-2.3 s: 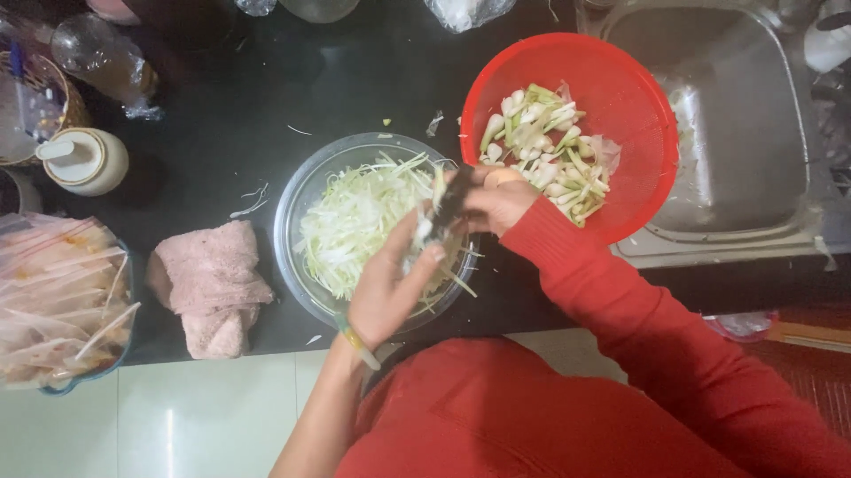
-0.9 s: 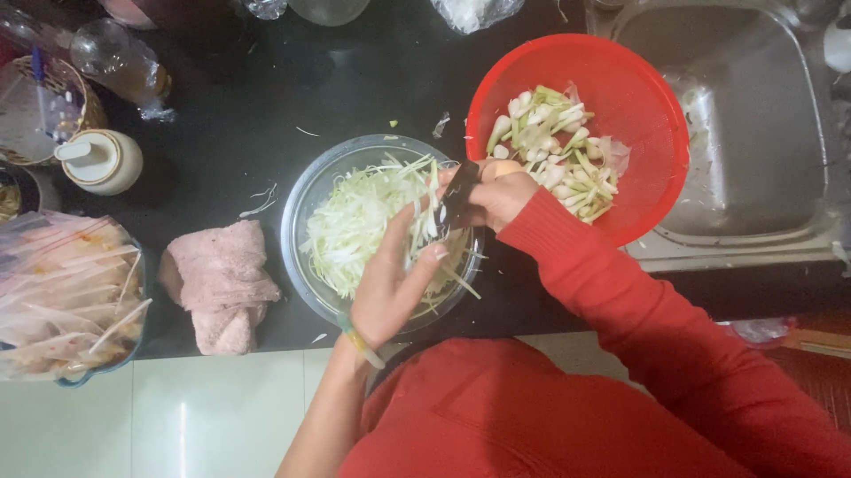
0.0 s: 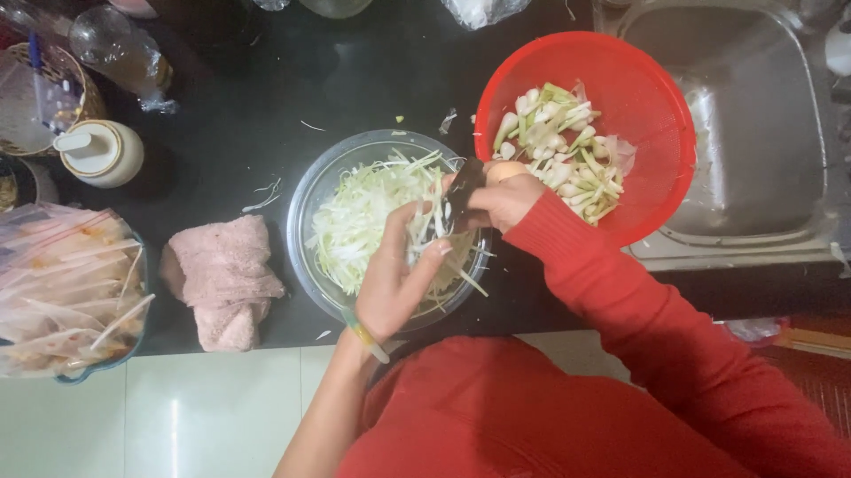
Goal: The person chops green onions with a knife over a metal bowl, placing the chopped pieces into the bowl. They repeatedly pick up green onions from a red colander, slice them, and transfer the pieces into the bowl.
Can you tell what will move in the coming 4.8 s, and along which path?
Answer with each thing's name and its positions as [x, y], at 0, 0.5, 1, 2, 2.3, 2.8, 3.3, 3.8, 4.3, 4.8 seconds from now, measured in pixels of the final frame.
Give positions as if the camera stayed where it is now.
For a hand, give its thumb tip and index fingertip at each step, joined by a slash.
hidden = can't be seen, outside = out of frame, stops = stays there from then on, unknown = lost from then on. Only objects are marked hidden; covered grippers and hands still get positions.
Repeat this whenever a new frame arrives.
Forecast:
knife with wooden handle: [448, 222] [450, 220] [409, 209] [435, 229] [440, 232] [393, 220] [388, 223] [388, 225] [466, 231] [455, 238]
green onion piece: hidden hidden hidden hidden hidden hidden hidden [607, 120] [463, 173] [445, 213]
left hand: [444, 245]/[428, 204] [450, 240]/[429, 194] [434, 227]/[412, 199] [435, 249]/[420, 202] [438, 257]/[423, 217] [405, 240]/[387, 208] [394, 247]/[362, 214] [394, 243]/[373, 205] [468, 260]/[451, 194] [449, 269]/[432, 206]
right hand: [447, 201]/[444, 189] [445, 192]/[445, 176] [440, 212]/[436, 200] [435, 208]/[444, 183] [438, 231]/[459, 218] [430, 248]/[427, 214] [560, 128]/[556, 122] [605, 116]/[603, 122] [462, 179]/[462, 166] [451, 219]/[444, 208]

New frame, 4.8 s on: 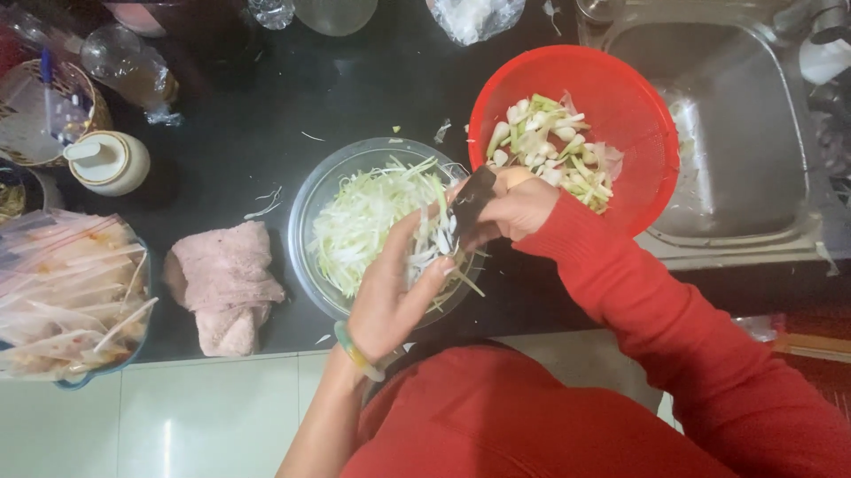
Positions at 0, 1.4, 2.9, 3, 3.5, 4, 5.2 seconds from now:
knife with wooden handle: [453, 231] [420, 223] [415, 220] [408, 222] [442, 230] [434, 236] [428, 230]
green onion piece: [443, 210] [421, 220] [437, 233] [441, 222] [439, 220] [440, 225] [433, 220]
left hand: [447, 261]/[431, 201] [428, 240]/[415, 190] [423, 240]/[408, 201] [414, 236]/[399, 197] [440, 250]/[430, 204] [426, 246]/[430, 207] [422, 247]/[425, 209]
right hand: [449, 216]/[442, 206] [434, 230]/[441, 226] [441, 233]/[442, 232] [444, 221]/[444, 224] [456, 215]/[460, 210] [449, 221]/[456, 220] [441, 216]/[439, 211]

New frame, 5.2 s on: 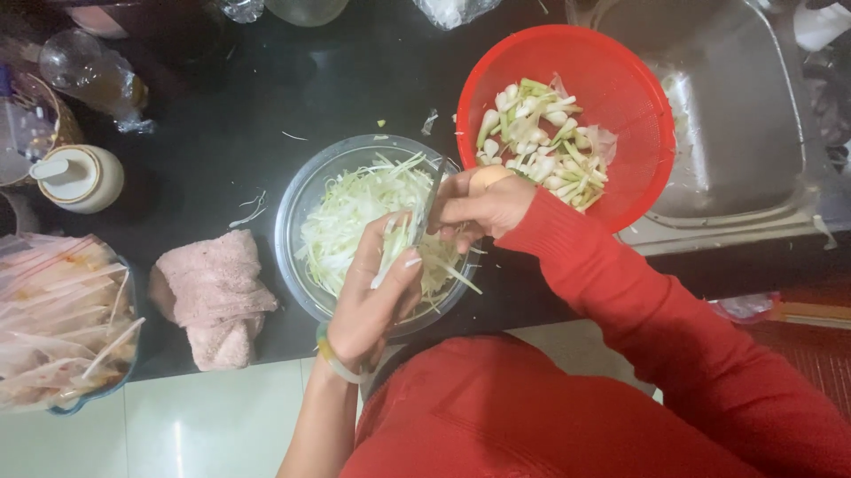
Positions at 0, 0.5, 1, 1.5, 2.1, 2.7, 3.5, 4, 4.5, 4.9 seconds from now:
knife with wooden handle: [419, 235] [352, 245] [376, 234] [381, 229] [387, 237] [402, 235] [385, 249] [391, 259] [395, 229] [413, 235]
green onion piece: hidden hidden hidden hidden hidden hidden [414, 200] [415, 208] [414, 216] [421, 218]
left hand: [414, 254]/[415, 212] [361, 243]/[355, 204] [378, 245]/[379, 206] [380, 243]/[377, 205] [387, 249]/[385, 215] [411, 242]/[368, 198] [381, 245]/[406, 195] [380, 254]/[411, 202] [405, 247]/[389, 196] [421, 260]/[403, 204]
right hand: [432, 217]/[430, 212] [440, 216]/[438, 211] [471, 197]/[467, 185] [645, 104]/[647, 104] [561, 103]/[567, 124] [551, 149]/[555, 128] [423, 203]/[415, 193] [424, 211]/[412, 192] [421, 209]/[419, 195] [429, 223]/[446, 212]

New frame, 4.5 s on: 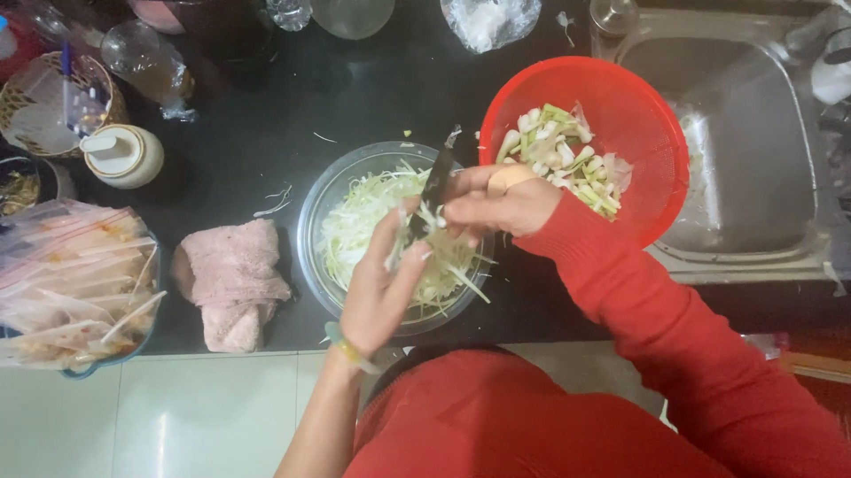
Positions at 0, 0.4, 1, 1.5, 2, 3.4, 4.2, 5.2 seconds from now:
knife with wooden handle: [419, 226] [434, 234] [444, 240] [411, 211] [446, 219] [392, 234] [457, 224] [446, 219]
green onion piece: [436, 218] [442, 221] [444, 203] [443, 228] [441, 189] hidden hidden hidden
green onion piece: hidden hidden hidden hidden hidden hidden [448, 169] [453, 199]
left hand: [427, 243]/[416, 195] [440, 258]/[428, 205] [447, 257]/[435, 207] [418, 232]/[407, 181] [447, 245]/[437, 193] [396, 232]/[373, 216] [462, 250]/[443, 199] [446, 232]/[444, 191]
right hand: [444, 211]/[443, 198] [449, 226]/[466, 217] [451, 198]/[448, 193] [451, 231]/[444, 221] [446, 201]/[445, 185] [573, 133]/[581, 123] [454, 184]/[456, 167] [477, 205]/[478, 196]

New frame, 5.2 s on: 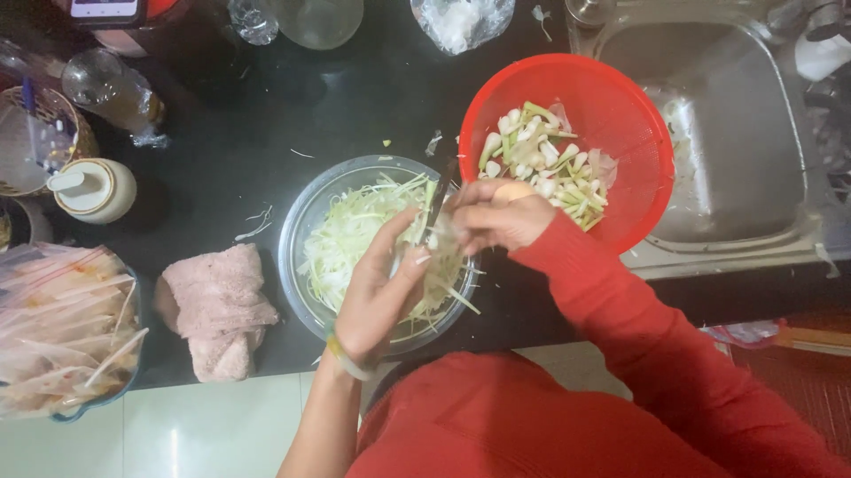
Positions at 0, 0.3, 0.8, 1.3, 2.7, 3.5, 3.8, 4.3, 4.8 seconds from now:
knife with wooden handle: [423, 239] [419, 243] [444, 234] [397, 238] [431, 257] [376, 240] [421, 255] [426, 252] [396, 250]
green onion piece: [431, 216] [431, 216] [441, 216] [400, 229] [427, 214] [442, 229] [422, 212] [423, 225] [437, 257]
left hand: [423, 255]/[420, 210] [416, 251]/[423, 210] [445, 255]/[428, 208] [414, 255]/[391, 213] [431, 284]/[413, 233] [384, 250]/[373, 210] [423, 278]/[409, 226] [428, 276]/[413, 232] [397, 258]/[390, 221]
right hand: [456, 218]/[458, 209] [589, 147]/[598, 135] [483, 224]/[477, 204] [431, 268]/[425, 251] [434, 214]/[433, 205] [447, 234]/[441, 229] [431, 214]/[428, 207] [434, 233]/[430, 213] [446, 270]/[422, 242]

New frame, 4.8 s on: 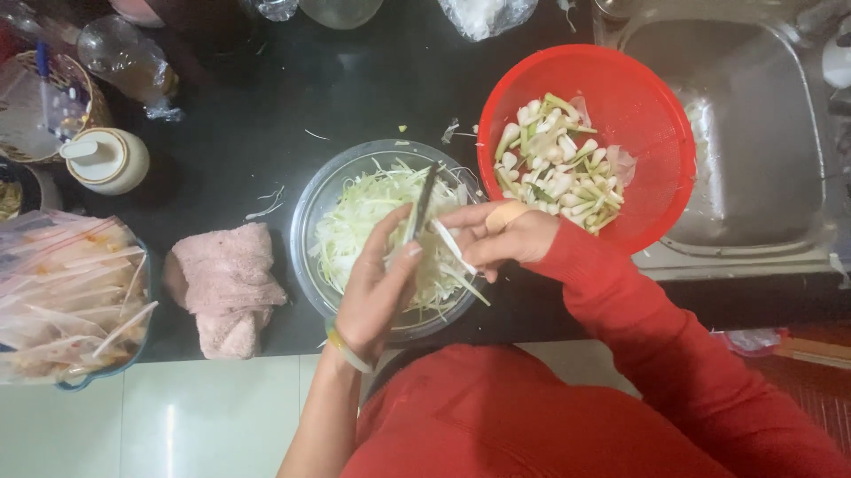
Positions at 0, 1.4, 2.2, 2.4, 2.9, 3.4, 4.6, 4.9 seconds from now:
knife with wooden handle: [412, 236] [397, 249] [463, 244] [457, 245] [456, 252] [434, 240] [454, 241] [424, 229]
green onion piece: hidden [602, 145] [457, 192] [454, 224] [446, 207] [447, 256] [445, 261] [465, 228]
left hand: [415, 244]/[406, 207] [399, 270]/[399, 223] [462, 275]/[452, 215] [458, 272]/[438, 208] [458, 273]/[441, 214] [444, 265]/[424, 212] [459, 273]/[443, 230] [434, 251]/[416, 213]
right hand: [461, 260]/[437, 230] [601, 148]/[604, 144] [472, 203]/[465, 187] [465, 219]/[456, 207] [455, 208]/[451, 197] [459, 251]/[451, 244] [463, 256]/[463, 252] [466, 240]/[459, 232]

